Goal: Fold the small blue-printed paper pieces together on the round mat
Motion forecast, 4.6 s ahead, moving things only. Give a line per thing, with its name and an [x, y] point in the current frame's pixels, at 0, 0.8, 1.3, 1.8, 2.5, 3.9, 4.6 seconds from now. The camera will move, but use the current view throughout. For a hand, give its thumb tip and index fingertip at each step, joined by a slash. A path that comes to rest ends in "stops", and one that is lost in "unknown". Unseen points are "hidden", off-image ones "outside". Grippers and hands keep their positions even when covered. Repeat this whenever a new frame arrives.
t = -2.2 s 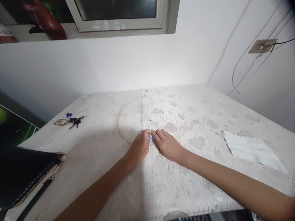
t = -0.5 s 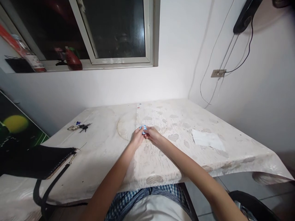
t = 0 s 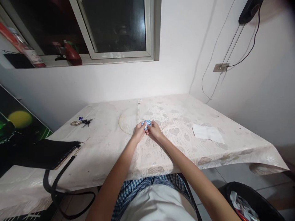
bunch of small blue-printed paper pieces: [147, 125] [152, 123] [156, 119] [157, 122] [153, 123] [143, 95] [140, 117]
left hand: [148, 121]/[148, 124] [137, 121]/[140, 120] [134, 120]/[138, 118] [132, 119]/[140, 118] [141, 123]/[142, 119] [135, 85]/[136, 81] [138, 114]/[135, 110]
right hand: [146, 125]/[148, 124] [155, 121]/[154, 118] [161, 116]/[155, 115] [161, 117]/[157, 116] [159, 118]/[158, 118] [146, 86]/[145, 83] [141, 118]/[144, 113]

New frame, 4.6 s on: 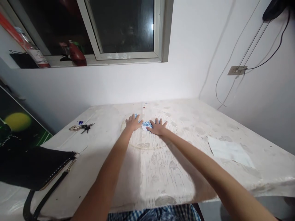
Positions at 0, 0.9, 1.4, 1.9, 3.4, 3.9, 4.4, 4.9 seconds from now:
left hand: [143, 121]/[140, 116] [145, 112]/[146, 108] [144, 110]/[145, 105] [144, 110]/[142, 105] [143, 112]/[141, 112] [144, 114]/[142, 114] [144, 116]/[145, 116] [146, 123]/[147, 123]
right hand: [147, 127]/[150, 120] [144, 117]/[145, 113] [143, 114]/[144, 111] [142, 114]/[142, 110] [141, 116]/[140, 112] [142, 117]/[142, 113] [144, 118]/[142, 116] [148, 127]/[146, 124]

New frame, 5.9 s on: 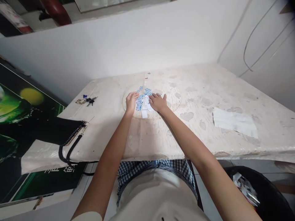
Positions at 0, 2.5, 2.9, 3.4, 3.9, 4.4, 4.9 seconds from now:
left hand: [135, 94]/[137, 93] [145, 103]/[145, 97] [141, 100]/[145, 96] [146, 102]/[145, 95] [143, 101]/[143, 94] [143, 94]/[143, 93] [147, 108]/[147, 99]
right hand: [150, 99]/[149, 97] [148, 102]/[145, 97] [148, 102]/[144, 99] [150, 101]/[145, 95] [148, 101]/[144, 96] [151, 93]/[146, 93] [147, 105]/[145, 100]

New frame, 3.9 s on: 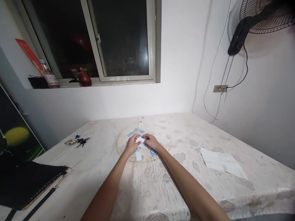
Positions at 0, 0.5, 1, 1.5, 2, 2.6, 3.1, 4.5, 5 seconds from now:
bunch of small blue-printed paper pieces: [141, 141] [143, 141] [142, 144] [143, 143] [141, 145] [143, 146] [143, 145] [149, 142] [149, 142]
left hand: [141, 141]/[141, 135] [141, 135]/[141, 134] [145, 149]/[144, 140] [144, 137]/[145, 135] [144, 147]/[143, 137] [142, 141]/[144, 132] [138, 136]/[135, 132] unknown
right hand: [146, 142]/[142, 137] [148, 134]/[144, 134] [144, 146]/[143, 140] [147, 137]/[144, 132] [145, 149]/[143, 141] [150, 139]/[146, 139] [152, 139]/[149, 138] [149, 139]/[148, 138] [149, 139]/[147, 138]

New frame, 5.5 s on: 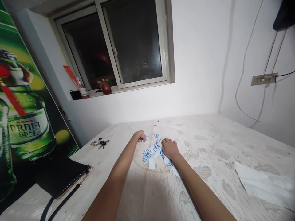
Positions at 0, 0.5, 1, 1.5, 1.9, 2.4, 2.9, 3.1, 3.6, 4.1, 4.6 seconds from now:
bunch of small blue-printed paper pieces: [155, 152] [155, 152] [155, 152] [155, 152] [155, 152] [157, 150] [154, 152] [150, 153] [146, 157] [144, 155] [147, 153]
left hand: [149, 137]/[148, 137] [157, 134]/[154, 135] [160, 138]/[158, 132] [160, 135]/[159, 135] [161, 137]/[158, 137] [159, 143]/[155, 140] [164, 141]/[161, 146] [156, 143]/[158, 143] [157, 165]/[158, 152] [156, 152]/[156, 145] [155, 152]/[155, 146]
right hand: [163, 145]/[162, 143] [172, 135]/[168, 135] [174, 134]/[173, 132] [173, 135]/[172, 133] [173, 136]/[172, 133] [173, 136]/[172, 134] [168, 140]/[166, 138] [165, 153]/[163, 148] [165, 166]/[162, 154] [165, 148]/[163, 142] [174, 173]/[176, 169]

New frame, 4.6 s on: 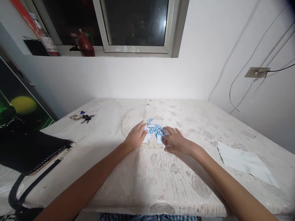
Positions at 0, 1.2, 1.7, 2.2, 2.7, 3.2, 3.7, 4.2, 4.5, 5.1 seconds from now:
bunch of small blue-printed paper pieces: [154, 131] [152, 129] [152, 127] [154, 130] [151, 129] [159, 132] [149, 129] [161, 131] [153, 129] [153, 125]
left hand: [147, 131]/[148, 125] [149, 132]/[148, 125] [155, 131]/[153, 119] [154, 130]/[153, 127] [147, 124]/[147, 122] [158, 134]/[158, 128] [141, 123]/[141, 120] [160, 122]/[160, 119] [157, 117]/[157, 114] [147, 125]/[149, 120]
right hand: [166, 150]/[167, 147] [157, 135]/[159, 123] [154, 127]/[154, 119] [157, 130]/[154, 118] [156, 129]/[153, 125] [166, 123]/[165, 120] [147, 136]/[143, 131] [163, 126]/[165, 121] [150, 133]/[151, 126] [159, 126]/[161, 121]

